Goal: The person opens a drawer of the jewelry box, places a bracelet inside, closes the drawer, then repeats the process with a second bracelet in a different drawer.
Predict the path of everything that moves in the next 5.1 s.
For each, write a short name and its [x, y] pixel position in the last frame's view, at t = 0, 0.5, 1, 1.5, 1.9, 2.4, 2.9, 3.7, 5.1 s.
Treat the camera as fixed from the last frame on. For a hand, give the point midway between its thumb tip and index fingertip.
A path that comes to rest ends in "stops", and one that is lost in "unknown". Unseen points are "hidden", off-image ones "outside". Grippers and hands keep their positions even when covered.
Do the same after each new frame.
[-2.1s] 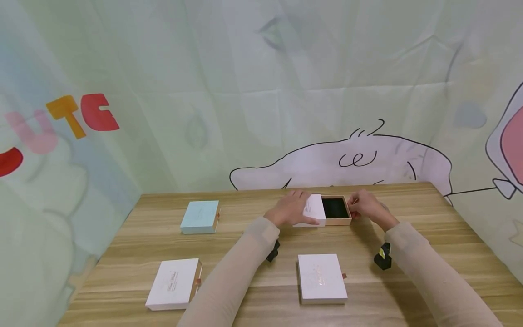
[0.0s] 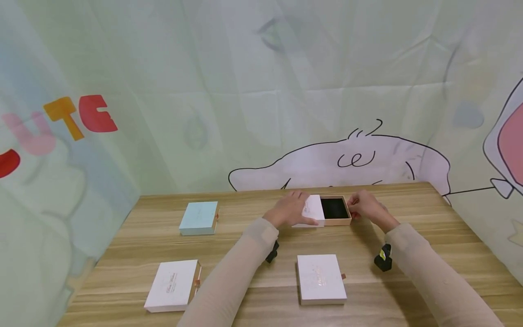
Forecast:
right hand: [337, 209] [338, 206] [342, 199] [349, 195] [352, 194] [353, 196] [354, 199] [353, 205] [353, 207]

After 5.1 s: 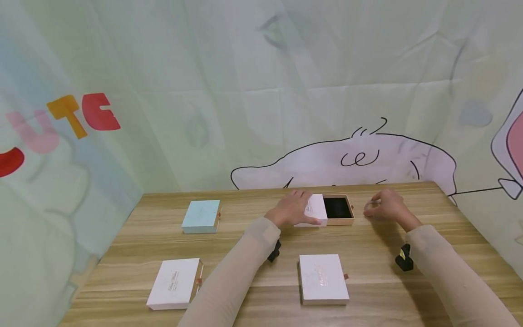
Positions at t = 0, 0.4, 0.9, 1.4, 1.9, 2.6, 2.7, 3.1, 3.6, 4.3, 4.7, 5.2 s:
pale translucent bangle bracelet: [377, 211] [377, 211] [377, 211] [379, 209] [378, 208] [375, 204] [374, 204] [370, 204] [364, 204] [356, 203] [352, 203] [346, 204]
right hand: [357, 206] [357, 207] [359, 208] [361, 204] [359, 203] [355, 201] [354, 200] [350, 200] [344, 201] [336, 202] [332, 203] [327, 204]

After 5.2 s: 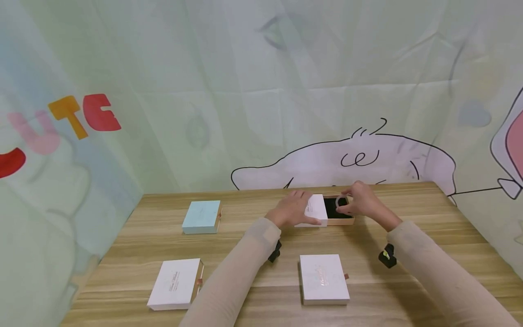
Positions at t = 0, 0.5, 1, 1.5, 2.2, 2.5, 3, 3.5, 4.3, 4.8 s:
pale translucent bangle bracelet: [346, 204] [342, 205] [340, 205] [338, 206] [337, 207] stops
right hand: [328, 204] [325, 204] [322, 205] [320, 206] stops

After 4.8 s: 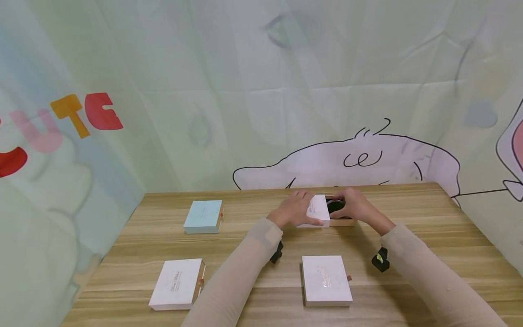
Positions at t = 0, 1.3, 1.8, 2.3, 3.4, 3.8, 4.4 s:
right hand: [319, 207] [339, 194] [342, 200] [342, 204] [342, 209] stops

